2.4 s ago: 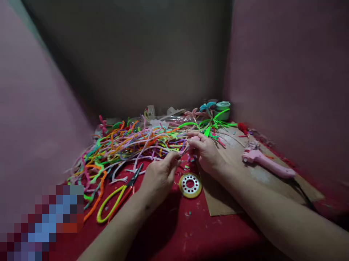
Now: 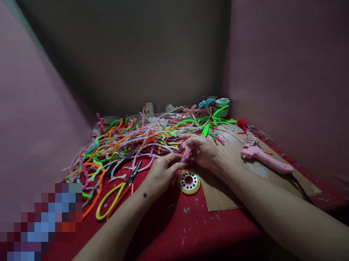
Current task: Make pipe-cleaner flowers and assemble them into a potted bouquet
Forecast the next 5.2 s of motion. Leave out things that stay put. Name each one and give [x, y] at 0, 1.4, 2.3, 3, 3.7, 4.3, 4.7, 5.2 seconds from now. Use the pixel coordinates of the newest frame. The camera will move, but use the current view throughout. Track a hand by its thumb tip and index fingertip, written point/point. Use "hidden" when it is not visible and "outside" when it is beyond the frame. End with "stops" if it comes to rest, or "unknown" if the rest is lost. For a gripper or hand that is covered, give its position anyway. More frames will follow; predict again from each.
pink pipe-cleaner flower bud on a stem: [188, 152] [182, 137] [185, 136] [184, 139] [185, 140] [184, 142] [180, 141] [181, 142]
left hand: [186, 164]/[189, 163] [183, 157]/[182, 164] [177, 145]/[182, 146] [179, 148]/[180, 149] [176, 154]/[181, 153] [173, 156]/[179, 157] [175, 151]/[179, 155] [176, 152]/[181, 157]
right hand: [188, 145]/[183, 137] [177, 146]/[181, 149] [178, 143]/[180, 141] [174, 149]/[179, 145] [178, 142]/[183, 147] [176, 145]/[185, 150] [177, 145]/[180, 148] [178, 141]/[176, 135]

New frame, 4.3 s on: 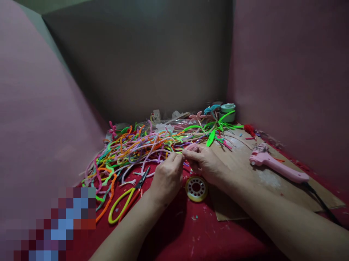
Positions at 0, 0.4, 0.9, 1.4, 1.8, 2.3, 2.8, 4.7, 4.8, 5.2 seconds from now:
pink pipe-cleaner flower bud on a stem: [191, 149] [187, 148] [188, 149] [189, 151] [175, 144] [165, 142] [152, 134] [153, 134] [156, 136] [165, 139]
yellowish tape roll with white perforated core: [196, 188] [196, 188] [196, 188] [196, 188] [196, 188] [195, 187] [177, 152] hidden [188, 159] [187, 163]
left hand: [181, 162]/[187, 163] [182, 158]/[187, 162] [184, 159]/[188, 164] [186, 161]/[188, 165] [175, 152]/[174, 164] [167, 149]/[167, 156] [154, 143]/[158, 142] [153, 140]/[159, 148] [158, 144]/[165, 149] [167, 147]/[172, 150]
right hand: [184, 152]/[192, 157] [184, 153]/[187, 155] [185, 148]/[184, 142] [184, 150]/[185, 148] [188, 145]/[187, 145] [198, 198]/[201, 198] [175, 155]/[179, 156] unknown

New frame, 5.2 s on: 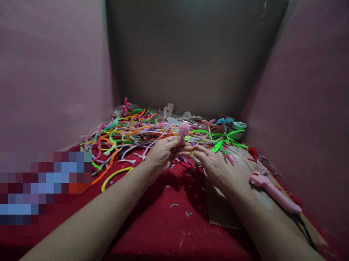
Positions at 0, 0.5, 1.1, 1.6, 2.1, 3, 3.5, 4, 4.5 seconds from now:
pink pipe-cleaner flower bud on a stem: [184, 130] [186, 131] [194, 139] [198, 141] [200, 141] [204, 140] stops
left hand: [182, 138]/[187, 143] [183, 140]/[187, 145] [191, 148]/[191, 154] [193, 151]/[194, 160] [194, 147]/[191, 158] [195, 152]/[192, 141] [192, 153]/[196, 152] [196, 151]/[196, 155] [192, 155]/[193, 156]
right hand: [197, 153]/[189, 156] [192, 152]/[189, 157] [194, 150]/[192, 156] [195, 149]/[191, 153] [193, 151]/[188, 147] [196, 148]/[192, 144] [196, 151]/[192, 156] [196, 149]/[192, 149] [195, 149]/[193, 145]

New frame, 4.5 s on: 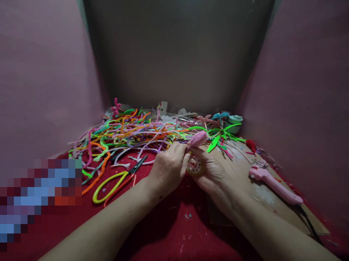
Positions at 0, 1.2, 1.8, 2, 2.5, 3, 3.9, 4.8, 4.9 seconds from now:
yellowish tape roll with white perforated core: [195, 165] [195, 164] [199, 165] [199, 164] [201, 164] [198, 164] [201, 163] stops
left hand: [187, 154]/[188, 155] [186, 155]/[188, 155] [194, 152]/[192, 162] [191, 156]/[191, 161] [194, 154]/[194, 161] [190, 156]/[191, 156] [195, 153]/[194, 158] [193, 151]/[193, 157] [193, 152]/[191, 159]
right hand: [190, 147]/[188, 144] [191, 148]/[189, 146] [194, 149]/[191, 146] [192, 148]/[192, 146] [195, 151]/[190, 145] [192, 149]/[192, 146] [194, 149]/[194, 148] [194, 149]/[192, 146] [194, 148]/[193, 145]

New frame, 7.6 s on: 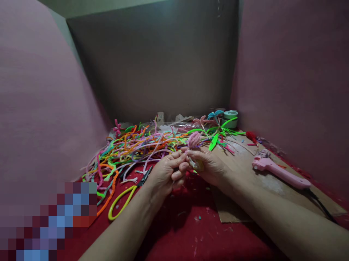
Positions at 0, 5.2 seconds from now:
left hand: [188, 156]/[188, 158] [92, 165]/[92, 161]
right hand: [188, 154]/[186, 153] [188, 158]/[184, 160]

